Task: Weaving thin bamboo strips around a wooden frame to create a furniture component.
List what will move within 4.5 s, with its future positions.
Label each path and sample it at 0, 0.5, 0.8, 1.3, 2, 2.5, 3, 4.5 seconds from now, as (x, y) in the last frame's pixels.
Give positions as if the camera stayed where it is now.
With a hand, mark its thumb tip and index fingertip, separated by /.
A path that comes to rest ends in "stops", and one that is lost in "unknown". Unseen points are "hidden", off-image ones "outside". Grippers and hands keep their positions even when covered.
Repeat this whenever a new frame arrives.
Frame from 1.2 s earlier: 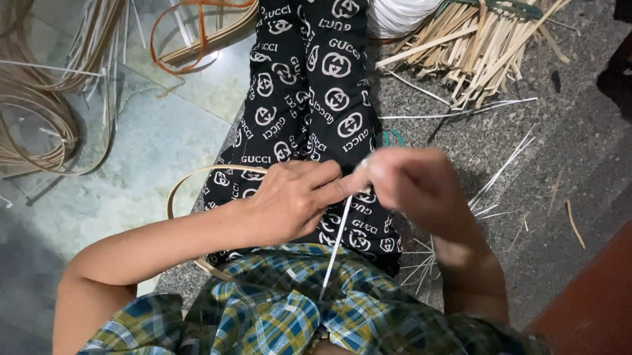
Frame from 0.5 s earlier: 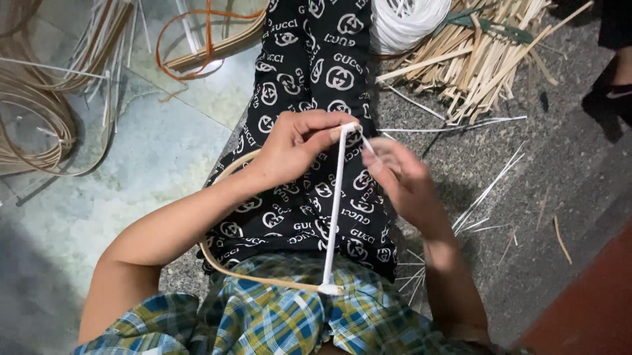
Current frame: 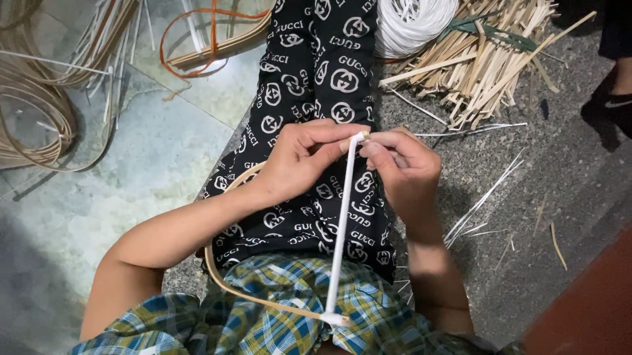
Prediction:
bent bamboo frame with white crossbar: (342, 225) (305, 119) (338, 164) (356, 208) (354, 220) (343, 159) (309, 174) (351, 113)
thin white binding strip: (371, 144) (404, 150) (389, 199) (393, 139) (433, 115) (401, 48) (345, 130) (385, 65)
left hand: (350, 144)/(364, 130) (295, 70)/(303, 58) (324, 98)/(334, 84) (351, 128)/(364, 118) (352, 150)/(368, 141) (355, 129)/(368, 119) (357, 156)/(377, 149) (295, 69)/(318, 48)
right hand: (369, 145)/(366, 139) (460, 243)/(459, 208) (470, 204)/(471, 193) (384, 132)/(388, 121) (370, 145)/(366, 135) (474, 104)/(464, 64) (399, 168)/(393, 179) (550, 70)/(503, 63)

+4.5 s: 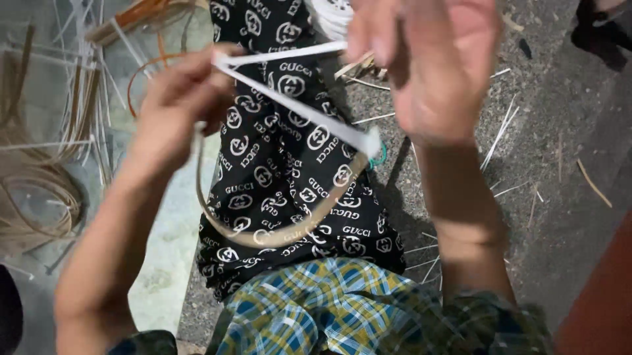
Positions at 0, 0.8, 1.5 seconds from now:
bent bamboo frame with white crossbar: (296, 108) outside (304, 24)
thin white binding strip: (291, 53) (282, 66) hidden
green-handled scissors: (379, 155) (364, 137) (372, 169)
left hand: (228, 85)/(244, 60) (202, 46)/(199, 18) (285, 105)/(294, 94)
right hand: (417, 3)/(380, 12) (357, 150)/(360, 142) (372, 173)/(377, 160)

